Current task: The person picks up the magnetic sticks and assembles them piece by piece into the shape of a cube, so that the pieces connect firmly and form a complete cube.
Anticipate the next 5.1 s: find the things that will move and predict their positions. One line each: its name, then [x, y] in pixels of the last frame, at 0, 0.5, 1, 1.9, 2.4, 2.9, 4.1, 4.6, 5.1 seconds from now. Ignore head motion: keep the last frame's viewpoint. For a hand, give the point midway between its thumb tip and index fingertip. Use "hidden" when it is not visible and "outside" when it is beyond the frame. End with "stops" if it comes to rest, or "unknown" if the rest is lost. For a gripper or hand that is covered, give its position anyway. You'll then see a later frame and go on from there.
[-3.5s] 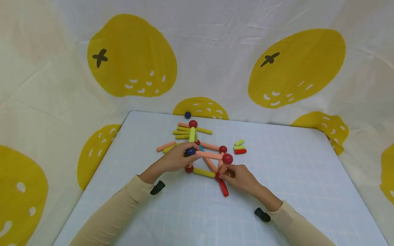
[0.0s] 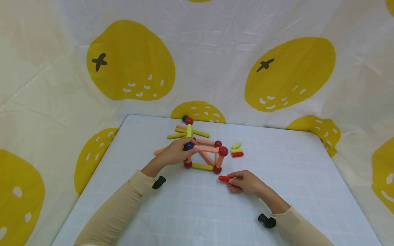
short red magnetic stick: [225, 179] [205, 169] [198, 160] [196, 160] [197, 161] [196, 161] [190, 163] [190, 163] [193, 159]
long yellow magnetic stick: [201, 133] [201, 133] [201, 133] [201, 133] [201, 133] [201, 133] [202, 134] [202, 133] [215, 134]
long pink magnetic stick: [183, 128] [183, 128] [183, 128] [183, 128] [183, 128] [183, 128] [183, 128] [183, 128] [201, 132]
left hand: [198, 150] [197, 151] [197, 151] [197, 151] [197, 150] [197, 151] [190, 155] [190, 155] [191, 151]
right hand: [227, 182] [205, 172] [198, 161] [195, 161] [199, 167] [231, 172] [210, 135] [209, 135] [221, 134]

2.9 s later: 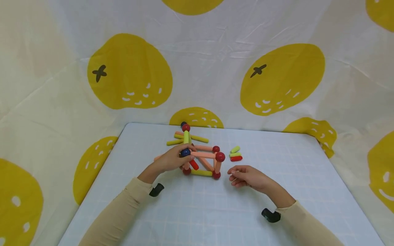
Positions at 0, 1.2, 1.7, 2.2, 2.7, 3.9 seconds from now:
long yellow magnetic stick: [199, 139] [200, 139] [200, 138] [213, 139] [214, 136] [222, 172]
long pink magnetic stick: [181, 133] [181, 133] [181, 133] [198, 136] stops
right hand: [229, 175] [208, 140] [207, 139] [219, 138] [218, 136] [229, 175]

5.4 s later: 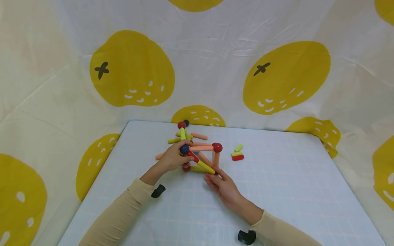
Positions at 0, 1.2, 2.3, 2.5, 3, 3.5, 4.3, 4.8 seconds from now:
magnetic stick-and-ball cube frame: [199, 150] [201, 151] [201, 153] [201, 152] [201, 155] [204, 156] stops
short red magnetic stick: [193, 157] [195, 157] [196, 157] [196, 156] [191, 157] [187, 150] [190, 147] [190, 147]
long yellow magnetic stick: [206, 167] [207, 165] [208, 165] [208, 165] [202, 170] [190, 168] [188, 164] [188, 164]
pair of pink and yellow magnetic sticks: [159, 156] [159, 156] [159, 156] [159, 156] [159, 156] [159, 156] [159, 156] [173, 153]
left hand: [193, 153] [194, 152] [188, 151] [189, 157] [185, 163] [186, 156] [186, 151] [170, 152]
right hand: [211, 171] [207, 168] [221, 173] [218, 172] [212, 184] [194, 191] [192, 187] [211, 181]

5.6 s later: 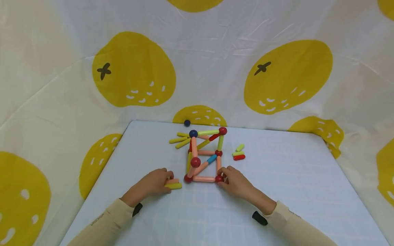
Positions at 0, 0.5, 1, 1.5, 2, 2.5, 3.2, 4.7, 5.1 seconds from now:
magnetic stick-and-ball cube frame: [205, 155] [205, 155] [205, 155] [205, 155] [205, 155] [205, 155] [205, 155] [200, 150] [197, 149]
pair of pink and yellow magnetic sticks: [172, 184] [203, 217] [200, 215] stops
bunch of three yellow magnetic sticks: [180, 139] [180, 139] [180, 139] [184, 138] [173, 148] [164, 175] [190, 198] [197, 198] [197, 198]
left hand: [171, 189] [200, 223] unknown
right hand: [217, 182] [217, 183] [217, 183] [217, 182] [216, 181] [217, 182] [217, 182] [211, 175] [209, 172]

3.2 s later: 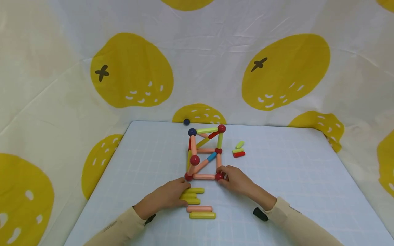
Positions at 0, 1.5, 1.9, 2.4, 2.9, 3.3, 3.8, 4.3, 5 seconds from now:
magnetic stick-and-ball cube frame: [204, 153] [199, 148] [197, 147] stops
long pink magnetic stick: [204, 136] [204, 136] [204, 136] [204, 136] [204, 136] [197, 132] [219, 131] [225, 148] [197, 152]
left hand: [188, 200] [190, 159] [188, 156] stops
right hand: [217, 180] [211, 173] [209, 169] [215, 160] unknown

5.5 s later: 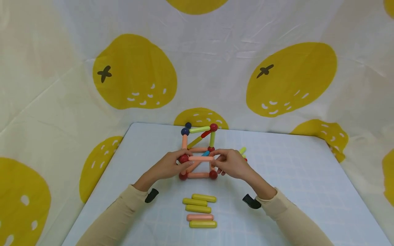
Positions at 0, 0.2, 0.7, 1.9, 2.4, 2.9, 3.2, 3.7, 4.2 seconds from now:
magnetic stick-and-ball cube frame: [198, 152] [198, 152] [197, 155] [193, 160] [193, 159] stops
long pink magnetic stick: [201, 159] [200, 159] [198, 161] [192, 165] [191, 164] [190, 162] stops
left hand: [193, 161] [191, 162] [188, 165] [183, 169] stops
right hand: [210, 162] [213, 166] [209, 181] [208, 148] [213, 140] [205, 126] [196, 124] [187, 125] [193, 125]

